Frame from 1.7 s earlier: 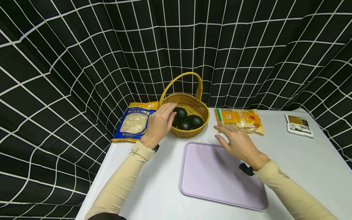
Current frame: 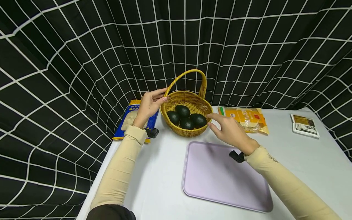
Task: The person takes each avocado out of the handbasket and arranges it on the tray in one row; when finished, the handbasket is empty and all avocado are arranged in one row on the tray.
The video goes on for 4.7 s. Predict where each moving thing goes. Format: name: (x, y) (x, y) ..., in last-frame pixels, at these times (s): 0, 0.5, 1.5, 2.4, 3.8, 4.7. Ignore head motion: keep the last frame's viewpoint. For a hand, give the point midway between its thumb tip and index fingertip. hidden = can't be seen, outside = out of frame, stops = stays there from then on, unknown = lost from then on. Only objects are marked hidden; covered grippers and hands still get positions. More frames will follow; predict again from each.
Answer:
right hand: (210, 120) (203, 113) (198, 115) (196, 117) (195, 119) (196, 116)

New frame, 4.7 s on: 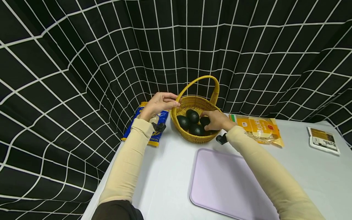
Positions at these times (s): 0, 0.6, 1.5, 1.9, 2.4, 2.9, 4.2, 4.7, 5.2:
dark green avocado: (206, 123) (207, 121) (209, 121) (211, 121) (211, 124) (212, 126) (212, 134) (212, 138) (211, 143)
right hand: (206, 122) (208, 120) (210, 120) (211, 121) (211, 123) (212, 126) (211, 133) (212, 136) (210, 140)

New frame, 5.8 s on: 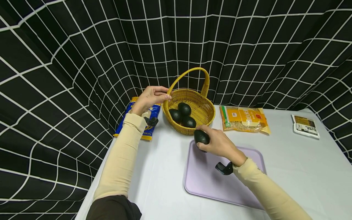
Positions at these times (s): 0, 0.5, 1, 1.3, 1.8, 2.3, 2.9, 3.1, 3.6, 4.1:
dark green avocado: (201, 139) (201, 141) (200, 144) (199, 145) (197, 150) (197, 152) (196, 156) (195, 157) stops
right hand: (200, 136) (200, 140) (199, 142) (198, 144) (196, 149) (196, 149) (196, 151) stops

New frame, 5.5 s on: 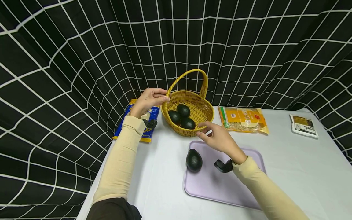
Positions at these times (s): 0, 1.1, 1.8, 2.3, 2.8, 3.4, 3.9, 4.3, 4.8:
dark green avocado: (188, 124) (188, 124) (186, 123) (186, 122) (186, 122) (186, 121) (189, 120) (191, 119) (195, 118)
right hand: (201, 130) (195, 117) (189, 120) (187, 121) (186, 121) (186, 120) (189, 117) (191, 116) (196, 114)

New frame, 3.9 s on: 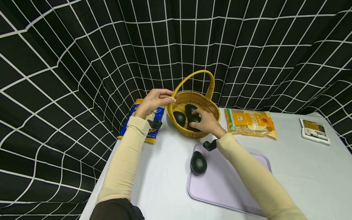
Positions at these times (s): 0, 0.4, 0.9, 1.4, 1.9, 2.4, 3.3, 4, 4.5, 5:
dark green avocado: (194, 122) (197, 121) (201, 120) (202, 120) (205, 123) (207, 128) (209, 139) (211, 147) (212, 151) (213, 155)
right hand: (194, 119) (197, 117) (202, 116) (204, 115) (207, 119) (210, 123) (213, 134) (214, 142) (215, 147) (216, 151)

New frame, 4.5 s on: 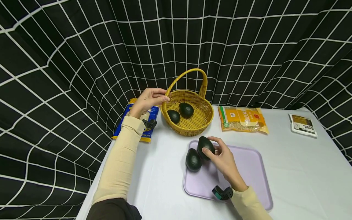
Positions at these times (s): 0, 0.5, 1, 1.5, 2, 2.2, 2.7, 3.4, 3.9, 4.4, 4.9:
dark green avocado: (206, 148) (208, 152) (209, 155) (210, 159) (211, 163) stops
right hand: (209, 143) (210, 147) (212, 151) (213, 154) (213, 157) (213, 157) (215, 157) (219, 157) (221, 158) (222, 156) (223, 146)

